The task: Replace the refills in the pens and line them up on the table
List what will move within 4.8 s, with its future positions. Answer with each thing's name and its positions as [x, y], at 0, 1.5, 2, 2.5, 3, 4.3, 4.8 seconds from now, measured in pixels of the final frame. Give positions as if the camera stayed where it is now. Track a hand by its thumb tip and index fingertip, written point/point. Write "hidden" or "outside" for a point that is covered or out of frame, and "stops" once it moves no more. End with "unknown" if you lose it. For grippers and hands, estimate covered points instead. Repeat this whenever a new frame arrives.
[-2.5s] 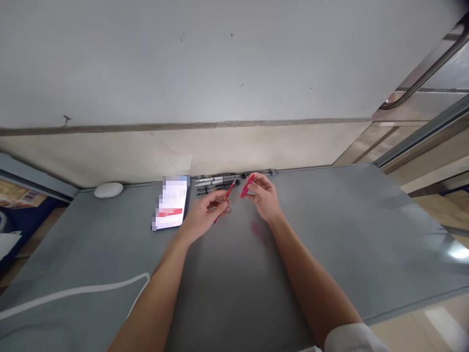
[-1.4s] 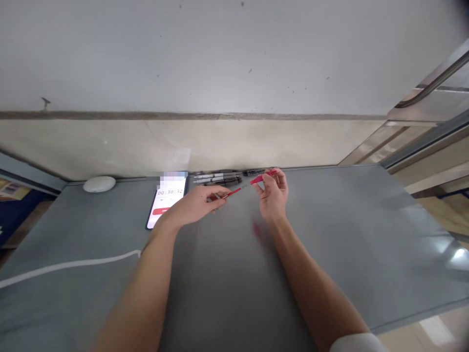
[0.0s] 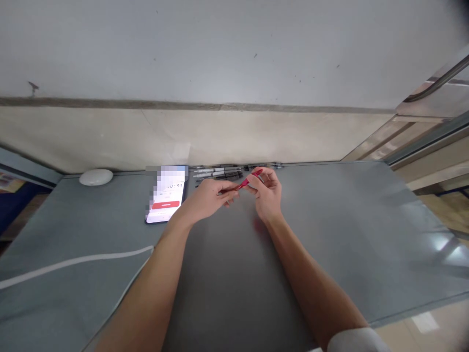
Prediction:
red pen barrel with refill: [232, 190] [238, 196] [238, 191] [241, 199] [242, 199] [239, 198] [238, 195]
red pen grip section: [249, 179] [253, 183] [251, 181] [255, 186] [255, 187] [253, 186] [251, 184]
left hand: [239, 193]/[244, 194] [241, 198]/[246, 201] [240, 195]/[244, 192] [243, 200]/[246, 209] [245, 203]/[247, 203] [243, 201]/[246, 199] [243, 198]/[244, 198]

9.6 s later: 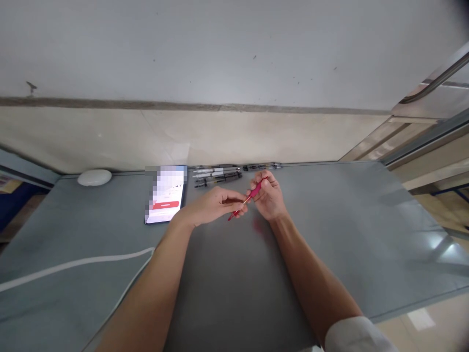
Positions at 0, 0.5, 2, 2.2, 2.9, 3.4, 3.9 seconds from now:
left hand: [246, 206]/[246, 215] [242, 200]/[245, 205] [243, 200]/[243, 205] [244, 202]/[245, 210] [244, 201]/[244, 206] [246, 207]/[247, 212] [243, 203]/[244, 210]

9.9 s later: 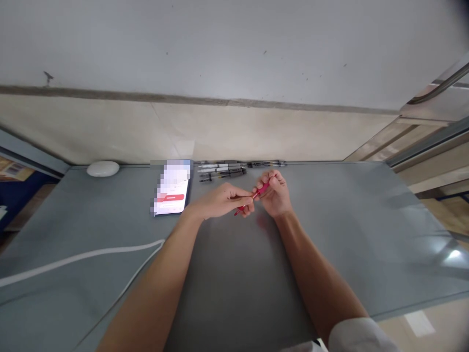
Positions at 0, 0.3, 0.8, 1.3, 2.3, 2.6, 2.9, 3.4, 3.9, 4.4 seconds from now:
red pen barrel with refill: [251, 199] [250, 199] [249, 195] [251, 198] [238, 179] [241, 178] [243, 183] [254, 175] [280, 186] [279, 183]
red pen grip section: [263, 189] [262, 189] [262, 182] [263, 186] [227, 152] [215, 162] [216, 169] [231, 177] [258, 193] [257, 185]
left hand: [255, 202]/[253, 215] [254, 200]/[249, 213] [253, 197]/[252, 209] [254, 200]/[249, 214] [240, 172]/[238, 171] [239, 172]/[235, 173] [242, 177]/[238, 179] [239, 191]/[239, 185] [236, 201]/[236, 187] [239, 205]/[239, 186]
right hand: [271, 180]/[270, 180] [270, 178]/[270, 179] [268, 176]/[269, 174] [268, 179]/[269, 178] [258, 178]/[256, 177] [251, 186]/[247, 183] [251, 187]/[247, 185] [271, 172]/[265, 173] [296, 177]/[289, 178] [297, 177]/[289, 186]

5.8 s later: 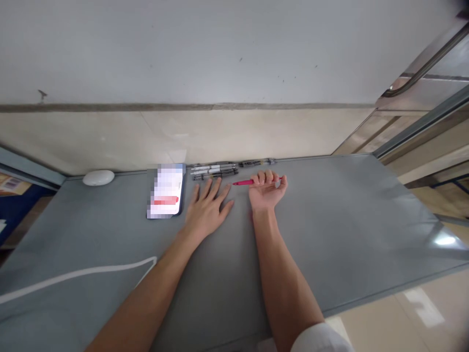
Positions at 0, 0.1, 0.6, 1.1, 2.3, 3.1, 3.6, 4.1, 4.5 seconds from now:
red pen barrel with refill: [265, 181] [265, 181] [264, 181] [263, 180] [264, 181] [254, 184] [253, 185] hidden hidden
red pen grip section: [244, 183] [244, 182] [244, 182] [242, 182] [242, 183] [235, 190] [232, 192] [240, 184] [243, 171]
black pen: [215, 175] [215, 175] [215, 175] [215, 175] [215, 175] [212, 183] [215, 185] [214, 179] [214, 175]
right hand: [285, 175]/[275, 185] [283, 175]/[275, 185] [281, 174]/[274, 184] [280, 174]/[274, 183] [284, 174]/[273, 183] [271, 170]/[262, 177] [240, 200]/[229, 196] [252, 187]/[243, 185] [254, 172]/[246, 171]

